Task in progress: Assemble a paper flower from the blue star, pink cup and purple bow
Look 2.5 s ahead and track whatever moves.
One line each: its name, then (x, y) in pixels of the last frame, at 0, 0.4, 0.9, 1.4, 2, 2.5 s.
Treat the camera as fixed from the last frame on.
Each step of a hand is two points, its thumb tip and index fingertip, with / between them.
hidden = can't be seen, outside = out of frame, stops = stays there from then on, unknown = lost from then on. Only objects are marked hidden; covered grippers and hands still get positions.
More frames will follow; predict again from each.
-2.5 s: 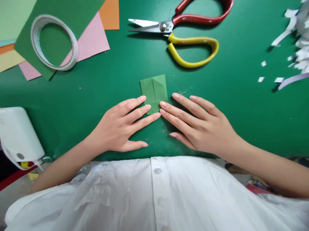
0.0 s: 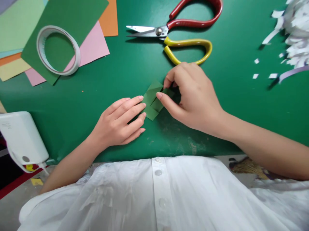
folded green paper: (155, 100) (154, 102) (152, 98) (152, 104) (152, 105) (149, 102)
left hand: (144, 129)/(145, 118) (141, 121)/(145, 116) (137, 118)/(147, 102) (141, 123)/(150, 102) (141, 137)/(152, 110) (135, 134)/(142, 120)
right hand: (159, 93)/(162, 89) (161, 94)/(160, 95) (168, 98)/(160, 102) (162, 126)/(155, 120) (161, 122)/(157, 124) (150, 107)/(154, 107)

